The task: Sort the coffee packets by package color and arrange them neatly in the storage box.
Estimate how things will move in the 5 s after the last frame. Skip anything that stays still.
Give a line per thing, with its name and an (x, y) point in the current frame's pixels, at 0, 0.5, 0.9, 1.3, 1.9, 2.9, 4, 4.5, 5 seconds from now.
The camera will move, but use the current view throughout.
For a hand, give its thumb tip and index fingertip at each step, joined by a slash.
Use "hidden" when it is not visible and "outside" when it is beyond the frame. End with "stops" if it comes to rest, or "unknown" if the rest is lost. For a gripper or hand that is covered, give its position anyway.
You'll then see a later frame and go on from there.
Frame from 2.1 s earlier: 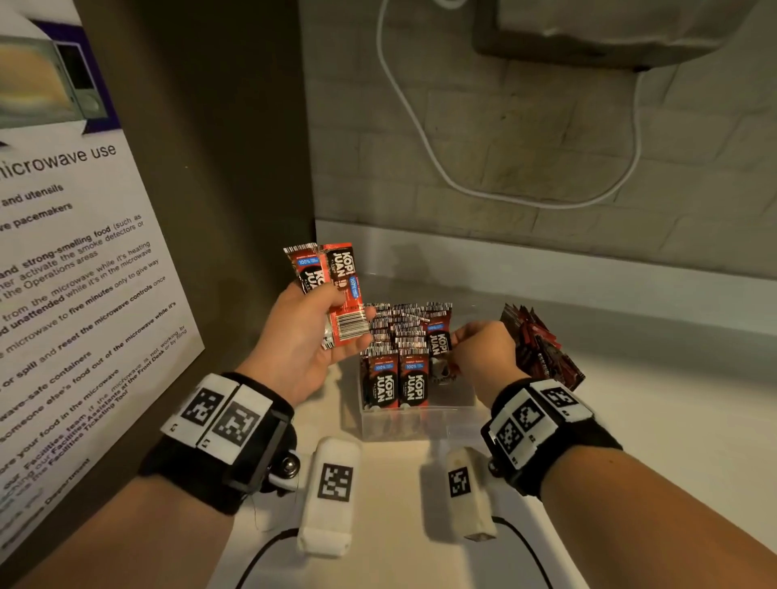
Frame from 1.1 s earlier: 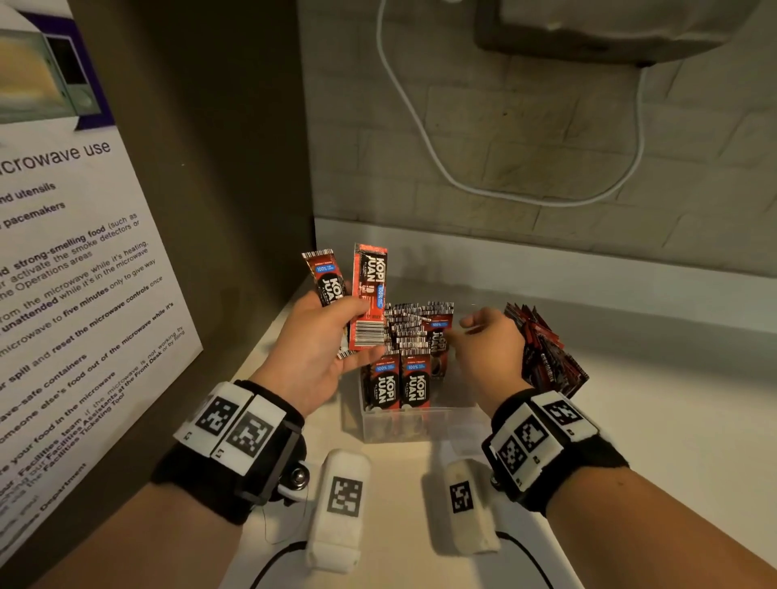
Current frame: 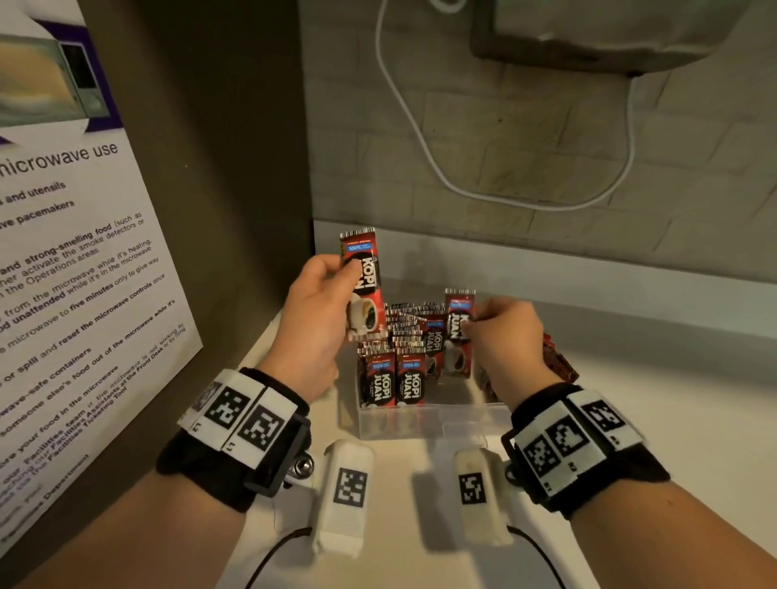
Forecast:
red and black Kopi Juan packet: (458, 333) (436, 346) (435, 344) (435, 350) hidden hidden hidden hidden hidden
red and black Kopi Juan packet: (363, 283) (369, 291) (370, 293) (406, 287) (453, 340) (436, 346) stops
left hand: (358, 258)/(363, 266) (364, 297)/(360, 279) (364, 298)/(362, 280) (395, 287)/(397, 279) (415, 295)/(432, 301) (415, 315)/(415, 309) (428, 313)/(434, 311) (423, 304)/(430, 305) (431, 314)/(431, 312)
right hand: (474, 327)/(465, 322) (440, 348)/(447, 342) (442, 343)/(452, 340) (431, 292)/(433, 293) (455, 350)/(450, 346) (442, 350)/(445, 346) (434, 347)/(449, 341) (432, 364)/(446, 356) (426, 383)/(436, 378)

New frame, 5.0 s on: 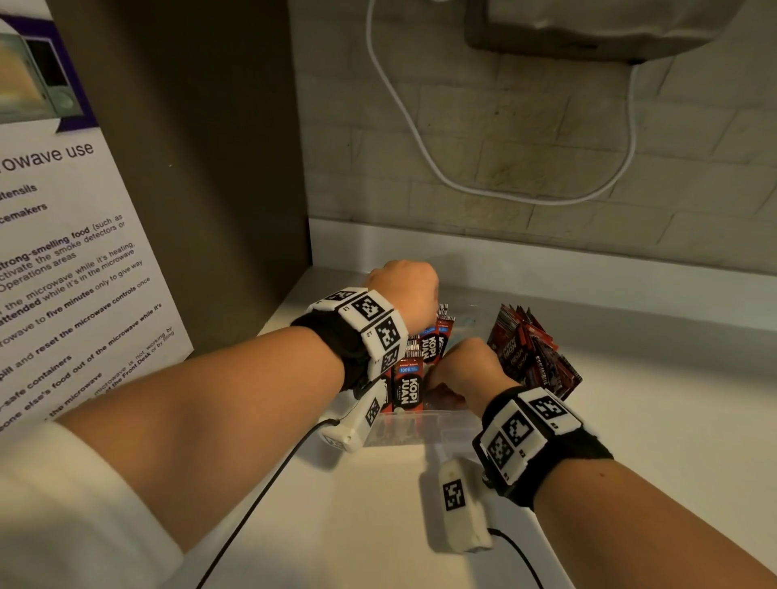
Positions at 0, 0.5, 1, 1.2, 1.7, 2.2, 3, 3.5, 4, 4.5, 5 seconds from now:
bunch of red coffee packets: hidden hidden hidden hidden hidden hidden (525, 350) (523, 345) (522, 346) (508, 335) (495, 311)
left hand: (427, 313)/(427, 312) (432, 325)/(437, 296) (446, 316)/(440, 306) (451, 316)/(441, 307) (445, 325)/(440, 306) (505, 336)/(486, 289) (547, 411)/(489, 335) (514, 376)/(499, 346) (507, 351)/(513, 340) (497, 336)/(504, 324) (496, 319)/(505, 298)
right hand: (424, 384)/(433, 379) (435, 367)/(441, 362) (431, 362)/(436, 355) (435, 356)/(441, 352) (433, 363)/(440, 355) (530, 280)/(531, 272) (549, 410)/(499, 296) (521, 386)/(491, 311) (522, 383)/(500, 319) (521, 372)/(500, 323) (534, 306)/(542, 248)

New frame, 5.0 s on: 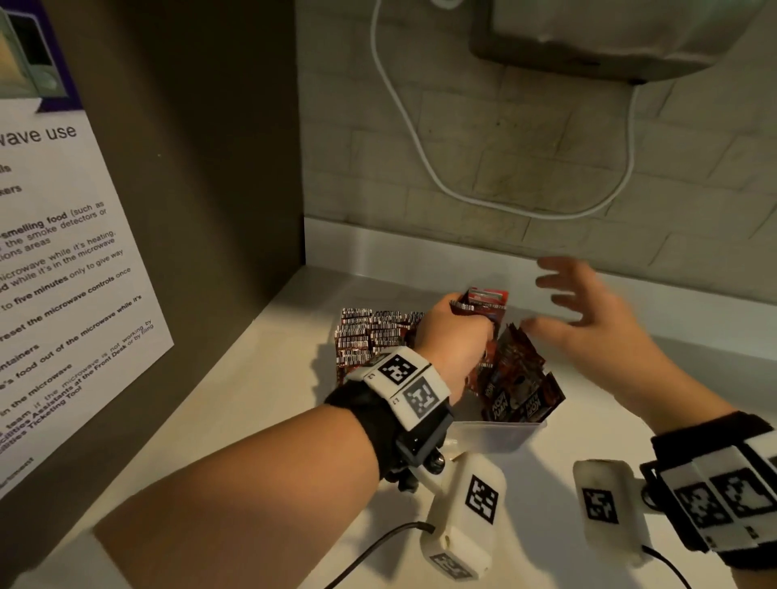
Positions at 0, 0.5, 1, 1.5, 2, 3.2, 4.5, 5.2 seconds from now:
bunch of red coffee packets: (483, 323) (422, 289) (387, 298) (347, 282) (356, 296) (358, 291) (333, 301) (350, 297)
red and black Kopi Juan packet: hidden hidden (402, 296) (364, 288) (375, 306) (405, 275) (423, 362) (420, 362)
red and black Kopi Juan packet: hidden hidden hidden hidden hidden (370, 285) (348, 296) (381, 287)
left hand: (484, 331)/(494, 310) (453, 269)/(452, 276) (420, 266)/(438, 273) (377, 261)/(337, 210) (392, 253)/(357, 246) (407, 314)/(402, 288) (380, 307)/(371, 289) (393, 289)/(390, 282)
right hand: (522, 320)/(534, 262) (414, 321)/(430, 265) (388, 300)/(374, 286) (356, 308)/(344, 294) (346, 347)/(344, 326) (406, 281)/(413, 286) (423, 372)/(429, 365) (382, 317)/(394, 277)

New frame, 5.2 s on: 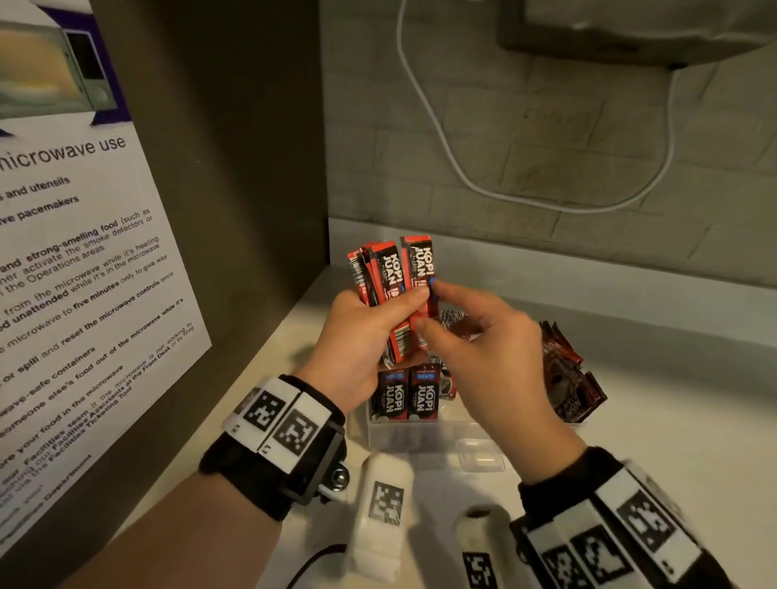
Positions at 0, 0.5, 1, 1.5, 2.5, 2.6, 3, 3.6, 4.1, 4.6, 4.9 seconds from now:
bunch of red coffee packets: (384, 298) (339, 292) (338, 357) (338, 361) (353, 299) (356, 295) (359, 277) (317, 295) (322, 303) (331, 307) (338, 310)
red and black Kopi Juan packet: (421, 288) (493, 309) (457, 364) (455, 363) (452, 370) (452, 370) (452, 370) (452, 370) hidden hidden hidden
red and black Kopi Juan packet: (393, 295) (348, 291) hidden hidden (390, 297) (397, 295) (430, 279) (487, 332) (456, 365) (455, 366) (452, 373)
red and black Kopi Juan packet: hidden hidden hidden hidden hidden hidden hidden (328, 292) (330, 301) (340, 305) (348, 310)
left hand: (427, 289)/(423, 281) (375, 283)/(367, 277) (368, 358)/(366, 350) (368, 357)/(366, 351) (393, 282)/(387, 278) (402, 283)/(394, 272) (416, 273)/(397, 274) (360, 268)/(347, 268) (362, 279)/(349, 282) (371, 285)/(358, 289) (353, 274)/(365, 280)
right hand: (418, 317)/(428, 276) (485, 328)/(486, 322) (462, 381)/(467, 375) (449, 382)/(462, 372) (419, 304)/(427, 286) (401, 313)/(407, 280) (430, 311)/(421, 307) (491, 350)/(486, 336) (463, 386)/(471, 376) (464, 390)/(474, 376) (460, 384)/(478, 364)

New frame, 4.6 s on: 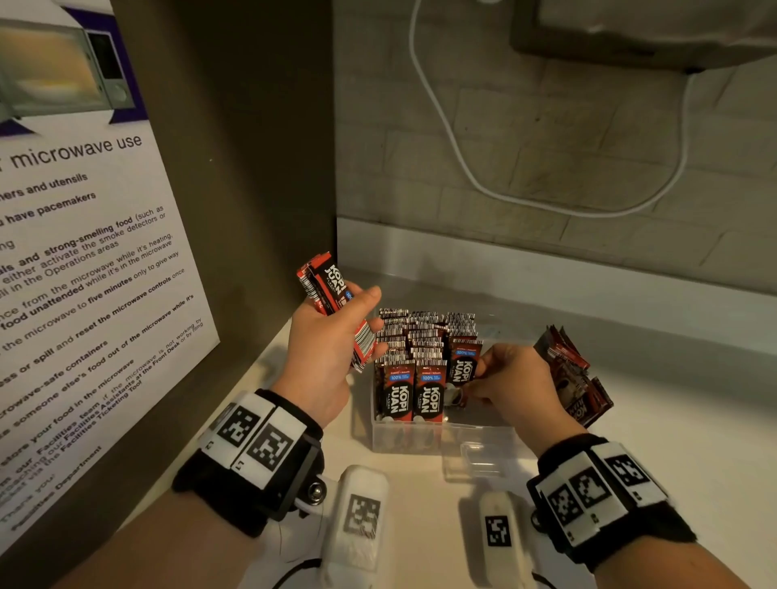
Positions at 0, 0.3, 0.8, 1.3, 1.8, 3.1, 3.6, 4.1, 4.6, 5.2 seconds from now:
bunch of red coffee packets: (339, 307) (346, 310) (377, 319) (414, 315) (374, 293) (330, 343) (344, 311) (392, 304) (356, 297) (347, 318)
red and black Kopi Juan packet: (347, 305) (355, 310) (413, 319) (460, 333) (479, 334) (459, 378) stops
red and black Kopi Juan packet: hidden hidden hidden (425, 312) (385, 290) hidden (378, 308) (408, 330) (407, 332) (471, 384)
left hand: (379, 286)/(366, 289) (361, 274)/(373, 280) (414, 301)/(412, 297) (451, 307)/(453, 319) (421, 296)/(415, 292) (362, 316)/(361, 329) (391, 291)/(387, 285) (420, 275)/(434, 290) (409, 265)/(398, 281) (368, 283)/(370, 289)
right hand: (469, 393)/(480, 379) (466, 387)/(484, 367) (474, 327)/(474, 307) (446, 335)/(432, 341) (477, 360)/(485, 355) (467, 392)/(480, 376) (441, 321)/(449, 312) (394, 350)/(385, 318) (412, 352)/(403, 351) (476, 407)/(470, 390)

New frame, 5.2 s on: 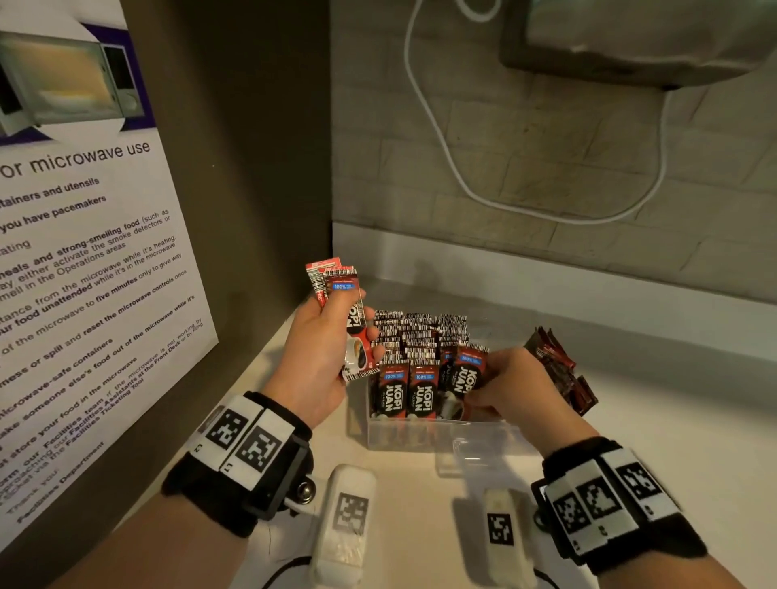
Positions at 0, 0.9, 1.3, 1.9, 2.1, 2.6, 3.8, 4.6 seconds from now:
bunch of red coffee packets: (344, 318) (351, 327) (372, 328) (363, 321) (338, 317) (341, 318) (382, 327) (365, 299)
red and black Kopi Juan packet: (352, 322) (361, 332) (392, 333) (450, 327) (471, 353) (453, 383) (455, 392) (455, 392)
red and black Kopi Juan packet: hidden hidden hidden (368, 325) (343, 321) (347, 321) (398, 334) (434, 330)
left hand: (365, 284)/(367, 290) (370, 292)/(375, 304) (403, 304)/(405, 299) (383, 284)/(392, 304) (344, 280)/(355, 294) (348, 278)/(358, 295) (412, 297)/(409, 294) (423, 303)/(416, 292)
right hand: (467, 405)/(462, 389) (457, 394)/(471, 382) (442, 324)/(451, 323) (453, 334)/(460, 336) (480, 355)/(485, 358) (462, 387)/(468, 382) (428, 325)/(436, 318) (439, 331)/(440, 314)

